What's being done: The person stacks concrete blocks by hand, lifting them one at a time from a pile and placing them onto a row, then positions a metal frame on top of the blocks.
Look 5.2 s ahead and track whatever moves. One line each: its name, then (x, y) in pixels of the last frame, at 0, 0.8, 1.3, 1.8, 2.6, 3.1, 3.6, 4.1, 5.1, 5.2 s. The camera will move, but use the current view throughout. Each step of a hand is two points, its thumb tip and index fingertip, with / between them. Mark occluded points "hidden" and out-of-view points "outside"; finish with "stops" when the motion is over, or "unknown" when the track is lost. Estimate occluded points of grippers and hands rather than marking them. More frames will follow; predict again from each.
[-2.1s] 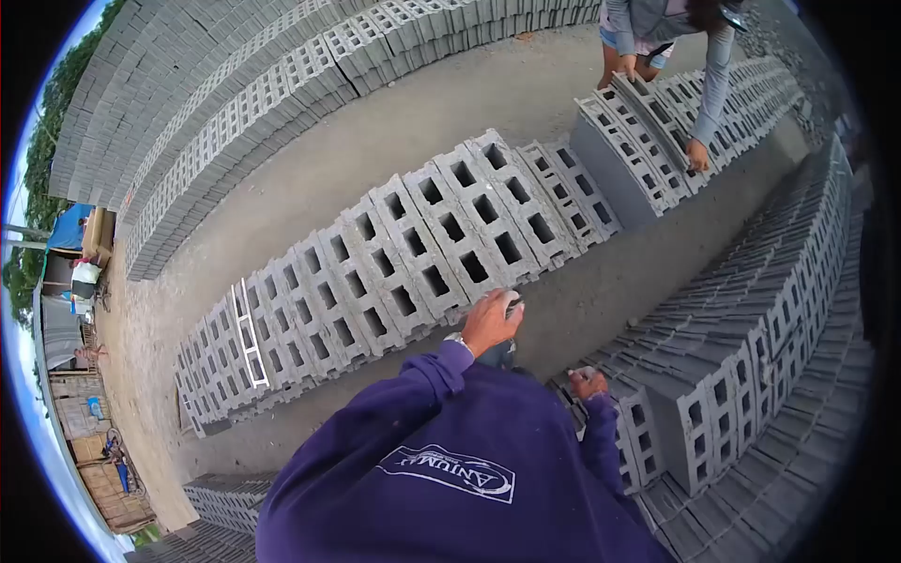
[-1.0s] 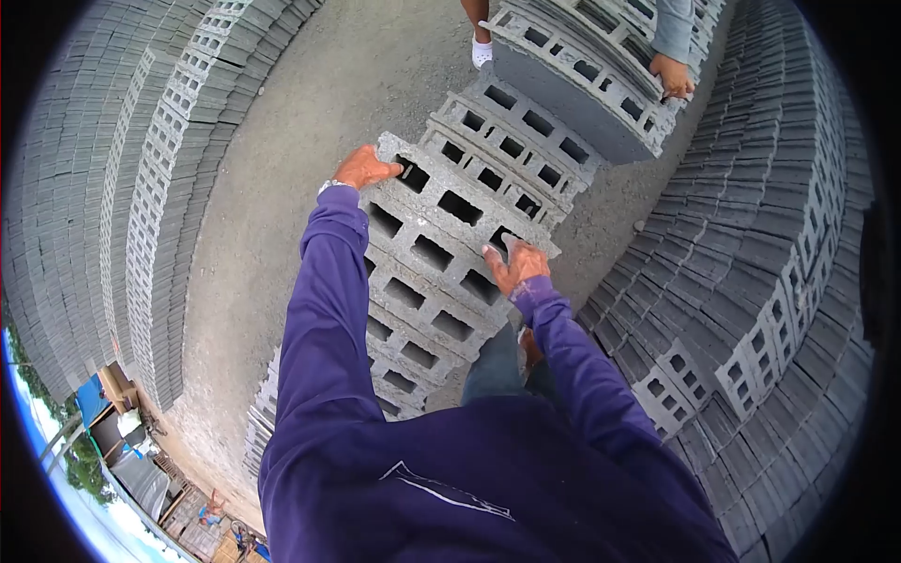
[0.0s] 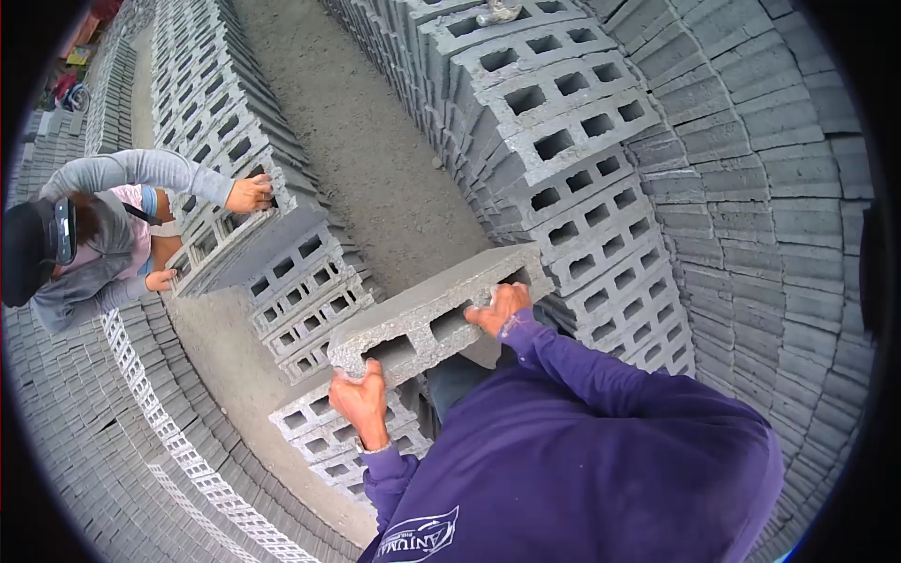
gray hollow concrete block: (436, 317) (610, 173) (606, 177) (621, 166) stops
gray hollow concrete block: (321, 407) (321, 407) (321, 407) (321, 407) (340, 399) (522, 316) (637, 214) (632, 216) (644, 209) (644, 209)
left hand: (370, 359)/(356, 365) (572, 200)/(561, 219) (527, 231)/(507, 232) (287, 427)/(272, 435) (302, 428)/(294, 436) (461, 366)/(451, 370) (593, 248)/(578, 267) (580, 271)/(554, 265) (314, 448)/(307, 455) (315, 454)/(308, 462)
right hand: (469, 312)/(493, 308) (633, 166)/(645, 168) (631, 160)/(651, 156) (388, 405)/(386, 387) (363, 387)/(389, 374) (554, 312)/(573, 312) (652, 212)/(662, 212) (651, 202)/(668, 195) (368, 448)/(381, 423) (371, 439)/(396, 422)

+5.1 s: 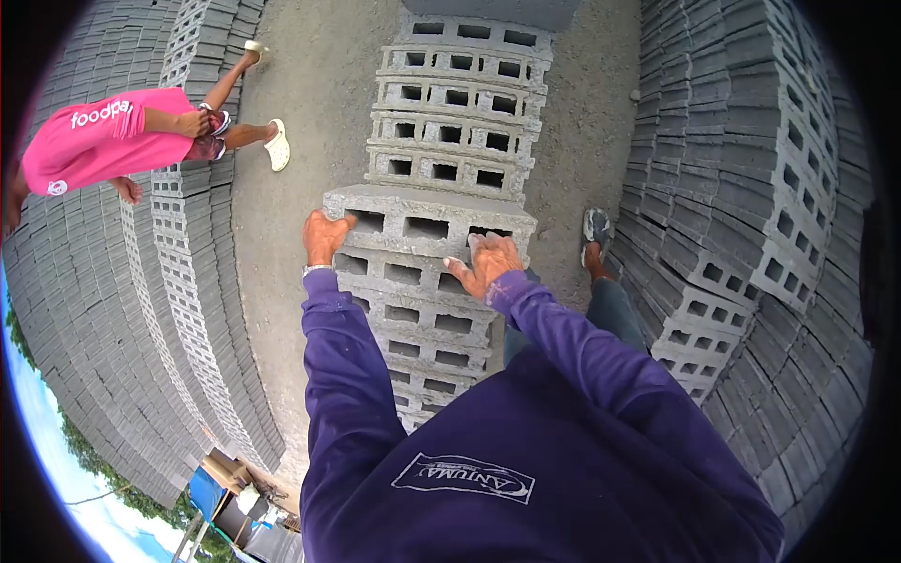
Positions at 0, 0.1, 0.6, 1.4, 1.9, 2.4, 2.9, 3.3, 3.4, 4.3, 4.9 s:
gray hollow concrete block: (427, 228) (441, 232) (582, 261) (768, 317) stops
gray hollow concrete block: (403, 274) (403, 274) (403, 274) (403, 274) (403, 274) (403, 274) (405, 267) (428, 281) (441, 283) (730, 355) (751, 353)
left hand: (353, 219)/(331, 223) (358, 225)/(334, 230) (495, 271)/(467, 267) (750, 309)/(734, 314) (751, 308)/(739, 317) (599, 314)/(591, 309) (343, 258)/(327, 253) (350, 273)/(337, 274) (370, 288)/(350, 290) (697, 346)/(679, 345) (731, 343)/(713, 340)
right hand: (448, 261)/(477, 246) (460, 254)/(493, 258) (596, 274)/(602, 281) (776, 322)/(775, 328) (777, 325)/(777, 332) (732, 286)/(754, 267) (479, 337)/(486, 315) (445, 308)/(478, 294) (451, 300)/(490, 293) (741, 364)/(742, 371) (756, 354)/(758, 359)

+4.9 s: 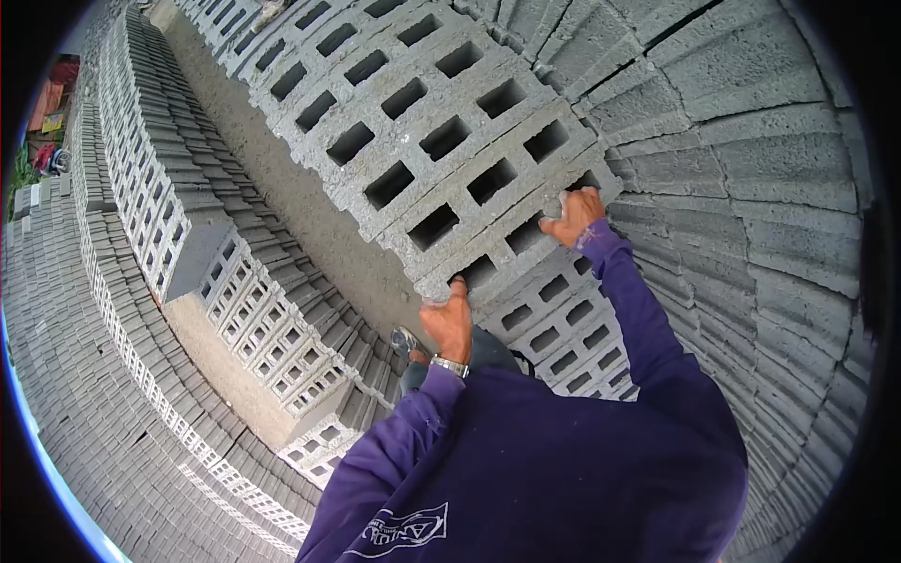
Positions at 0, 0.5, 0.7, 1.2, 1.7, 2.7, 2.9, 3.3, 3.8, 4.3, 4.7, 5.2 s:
gray hollow concrete block: (313, 445) (313, 445) (313, 445) (334, 421) (324, 434) (325, 436) (337, 432) (463, 362) (553, 279) (561, 273) (582, 238) (560, 265)
left hand: (457, 279)/(450, 293) (380, 366)/(386, 354) (331, 433)/(335, 425) (300, 451)/(298, 452) (294, 451)/(294, 449) (294, 469)/(291, 476) (302, 469)/(298, 475) (405, 414)/(403, 428) (492, 329)/(481, 347) (501, 318)/(487, 338) (455, 409)/(451, 393) (497, 326)/(465, 323)
right hand: (544, 222)/(566, 215) (537, 201)/(570, 173) (482, 218)/(516, 182) (333, 465)/(333, 448) (314, 473)/(297, 462) (333, 435)/(354, 421) (349, 429)/(368, 420) (482, 369)/(507, 362) (578, 271)/(597, 263) (580, 260)/(599, 242) (583, 244)/(609, 227) (586, 240)/(610, 224)

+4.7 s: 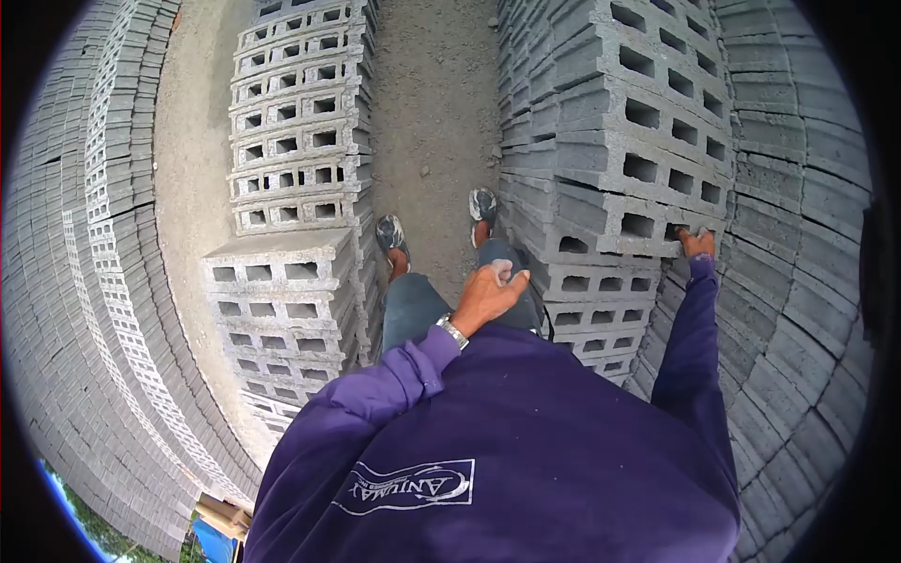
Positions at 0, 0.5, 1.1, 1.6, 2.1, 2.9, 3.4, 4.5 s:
gray hollow concrete block: (259, 272) (259, 272) (259, 272) (259, 272) (254, 273) (483, 303) (660, 288) (660, 278)
left hand: (529, 275)/(509, 262) (625, 224)/(580, 205) (617, 231)/(572, 207) (211, 275)/(194, 278) (219, 275)/(213, 280) (389, 314)/(371, 313) (594, 277)/(568, 283) (219, 318)/(205, 320)
right hand: (677, 230)/(694, 236) (680, 230)/(695, 235) (676, 232)/(695, 239) (376, 279)/(384, 262) (284, 295)/(308, 277) (498, 305)/(518, 312) (663, 289)/(669, 297) (373, 343)/(378, 327)

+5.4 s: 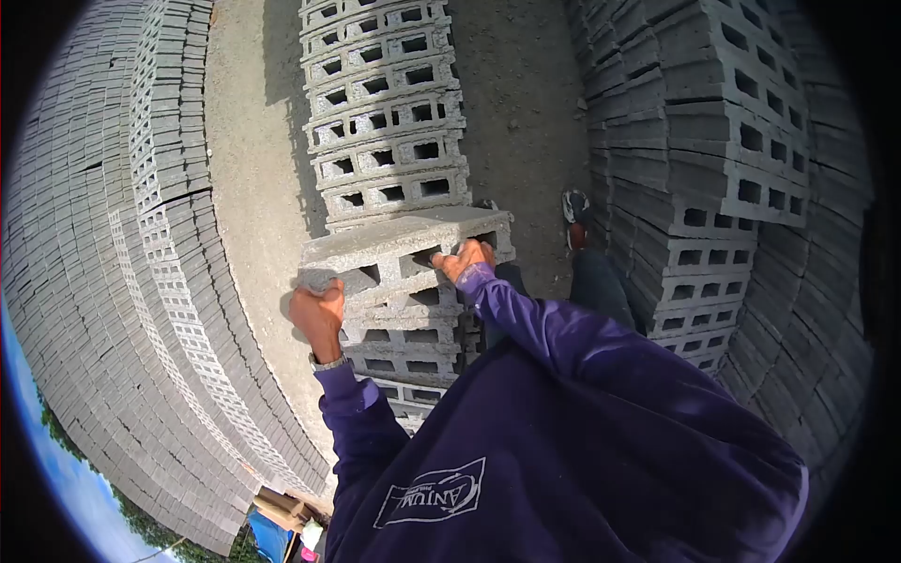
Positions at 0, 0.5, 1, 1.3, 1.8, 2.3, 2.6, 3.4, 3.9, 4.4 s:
gray hollow concrete block: (408, 256) (672, 277) (770, 250) (764, 245) (771, 246) stops
gray hollow concrete block: (387, 303) (387, 303) (387, 303) (387, 303) (387, 303) (387, 303) (387, 303) (409, 307) (571, 325) (748, 302)
left hand: (336, 282)/(319, 296) (613, 289)/(592, 305) (734, 246)/(717, 260) (735, 239)/(712, 249) (612, 293)/(598, 283) (412, 321)/(413, 312) (336, 318)/(316, 318) (343, 331)/(329, 336) (480, 355)/(453, 362) (709, 297)/(685, 302)
right hand: (433, 257)/(457, 260) (689, 285)/(697, 289) (779, 256)/(782, 265) (774, 248)/(778, 255) (774, 219)/(792, 215) (654, 285)/(663, 268) (557, 305)/(561, 297) (427, 308)/(459, 303) (592, 326)/(607, 323) (759, 305)/(765, 309)

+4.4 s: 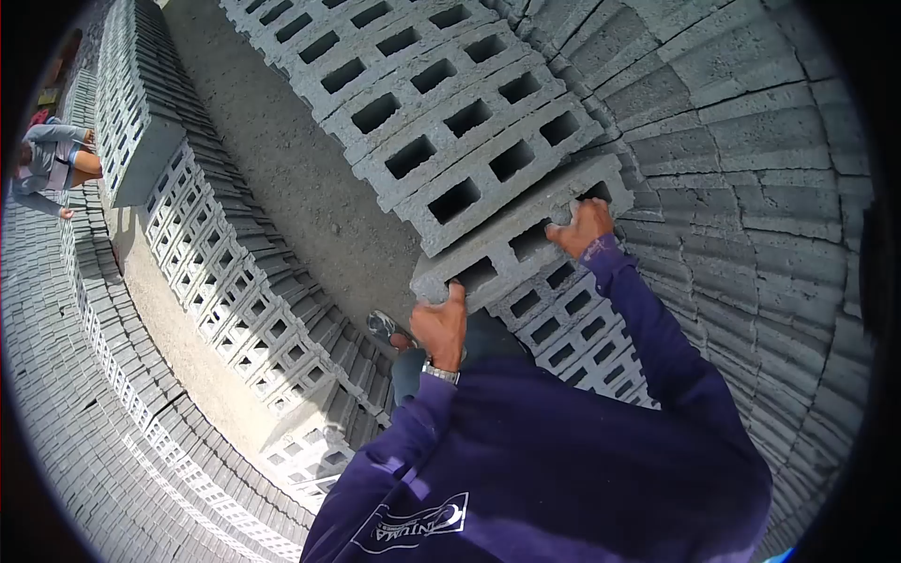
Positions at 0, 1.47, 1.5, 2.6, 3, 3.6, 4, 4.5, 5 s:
gray hollow concrete block: (528, 239) (547, 207) stops
gray hollow concrete block: (298, 448) (298, 448) (298, 448) (319, 441) (455, 374) (570, 258) (570, 248) (544, 303) (544, 303)
left hand: (450, 284)/(437, 305) (269, 471)/(262, 478) (268, 470)/(261, 479) (286, 474)/(283, 477) (394, 416)/(384, 417) (512, 303)/(498, 330) (488, 337)/(478, 334) (362, 488)/(364, 481) (337, 497)/(327, 496)
right hand: (551, 227)/(574, 220) (327, 430)/(333, 415) (322, 444)/(327, 428) (337, 431)/(357, 422) (481, 375)/(507, 368) (587, 243)/(604, 235) (587, 241)/(611, 224) (391, 437)/(395, 425) (350, 486)/(345, 473)

